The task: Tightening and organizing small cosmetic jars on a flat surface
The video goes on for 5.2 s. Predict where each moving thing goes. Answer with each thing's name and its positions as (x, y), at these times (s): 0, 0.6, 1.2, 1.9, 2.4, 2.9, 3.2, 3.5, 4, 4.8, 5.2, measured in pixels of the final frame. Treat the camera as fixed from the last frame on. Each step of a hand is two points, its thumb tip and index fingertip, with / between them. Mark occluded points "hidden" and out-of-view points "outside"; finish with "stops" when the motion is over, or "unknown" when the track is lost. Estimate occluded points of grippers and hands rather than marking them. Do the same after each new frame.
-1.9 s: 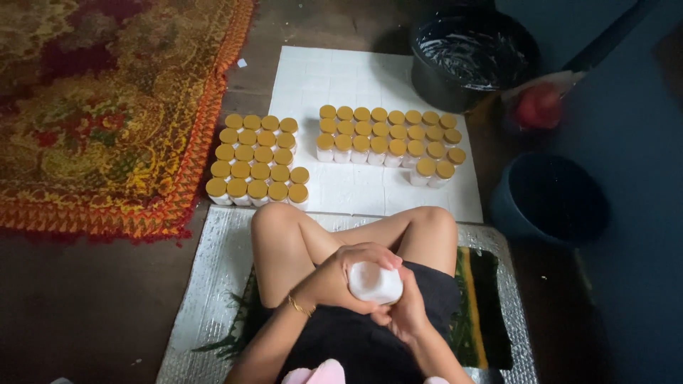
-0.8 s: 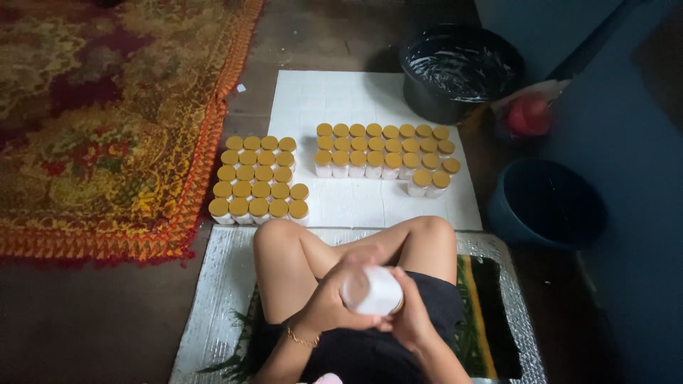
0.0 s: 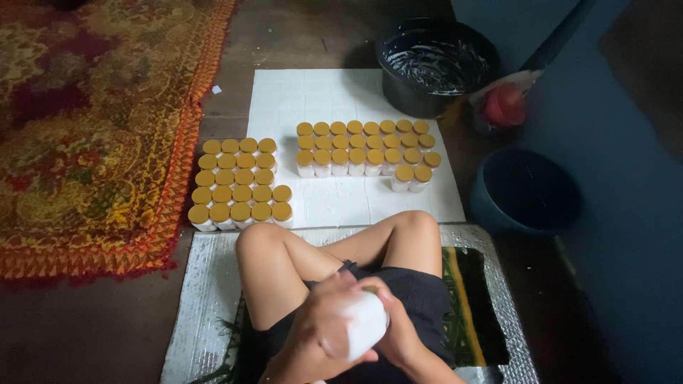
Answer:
white jar with gold lid: (357, 322) (359, 308) (364, 275) (356, 285) (348, 280) (354, 291) (357, 269) (353, 278) (351, 259) (379, 324) (386, 275)
left hand: (378, 353)/(345, 293) (349, 314)/(346, 270) (360, 303)/(339, 255) (364, 308)/(350, 257) (337, 279)/(339, 252) (363, 318)/(364, 271) (343, 275)/(346, 249) (345, 287)/(342, 251) (338, 275)/(325, 231) (375, 348)/(386, 317) (375, 306)/(358, 253)
right hand: (385, 294)/(359, 289) (361, 345)/(381, 305) (384, 285)/(383, 264) (387, 276)/(367, 269) (352, 308)/(370, 268) (373, 269)/(350, 279) (362, 294)/(376, 260) (368, 297)/(377, 269) (366, 277)/(365, 252) (392, 291)/(374, 308) (408, 285)/(410, 263)

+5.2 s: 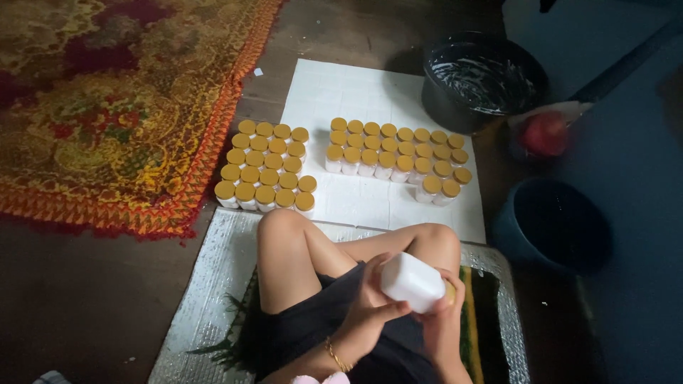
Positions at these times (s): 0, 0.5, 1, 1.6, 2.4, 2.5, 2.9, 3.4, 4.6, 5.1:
white jar with gold lid: (416, 284) (402, 294) (402, 266) (393, 280) (397, 283) (403, 297) (392, 323) (366, 208) (301, 161) (301, 161)
left hand: (407, 312)/(393, 257) (407, 317)/(396, 269) (388, 287)/(383, 241) (398, 289)/(386, 241) (407, 300)/(390, 256) (411, 316)/(404, 274) (378, 326)/(402, 299) (248, 256)/(219, 266) unknown
right hand: (434, 297)/(438, 276) (435, 300)/(424, 282) (408, 294)/(416, 266) (407, 302)/(416, 273) (429, 294)/(419, 275) (432, 294)/(414, 280) (419, 317)/(403, 316) (362, 214)/(372, 204) (313, 151)/(308, 135) (328, 156)/(331, 139)

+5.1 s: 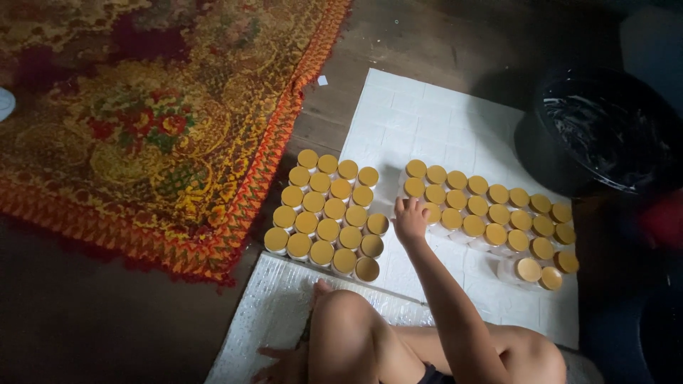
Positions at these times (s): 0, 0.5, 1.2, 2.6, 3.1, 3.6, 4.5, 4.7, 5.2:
white jar with gold lid: (406, 211) (410, 249) outside outside outside outside outside outside outside
right hand: (393, 218)/(400, 197) (405, 259)/(414, 240) outside outside outside outside outside outside outside

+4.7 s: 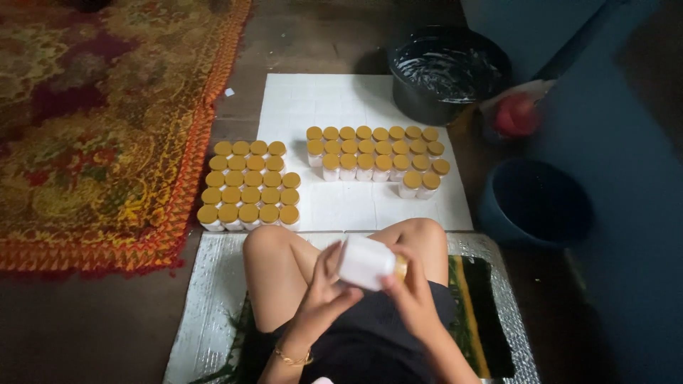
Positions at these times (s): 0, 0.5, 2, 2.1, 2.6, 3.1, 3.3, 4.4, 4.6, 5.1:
white jar with gold lid: (371, 263) (370, 308) (361, 314) (362, 315) (365, 289) (366, 296) (366, 296) (364, 287) (358, 281) (360, 305)
left hand: (357, 299)/(339, 243) (382, 325)/(357, 286) (359, 310)/(355, 286) (370, 317)/(352, 287) (372, 319)/(346, 270) (371, 314)/(342, 273) (373, 325)/(359, 284) (375, 322)/(353, 251) (340, 292)/(356, 275) (372, 347)/(359, 282)
right hand: (385, 279)/(390, 249) (399, 309)/(388, 281) (368, 335)/(379, 295) (377, 326)/(384, 293) (389, 289)/(382, 269) (397, 292)/(382, 276) (391, 274)/(366, 288) (394, 272)/(373, 267) (367, 307)/(382, 266) (389, 286)/(362, 278)

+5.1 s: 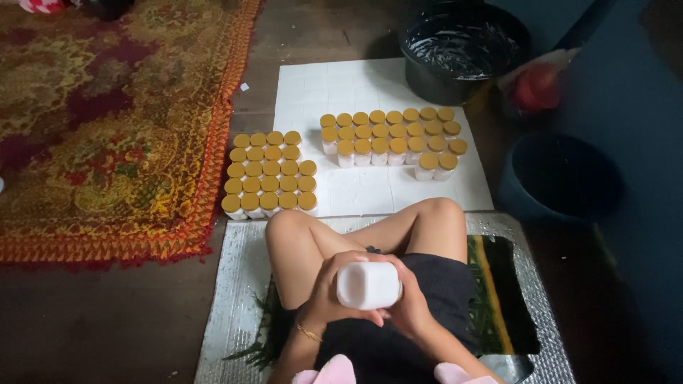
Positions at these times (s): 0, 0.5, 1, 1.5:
white jar with gold lid: (369, 285) (361, 266) (364, 277) (372, 253)
left hand: (381, 323)/(365, 260) (340, 260)/(359, 252) (384, 302)/(356, 251) (357, 268)/(347, 227)
right hand: (398, 266)/(372, 260) (366, 297)/(378, 258) (395, 281)/(380, 260) (386, 284)/(394, 249)

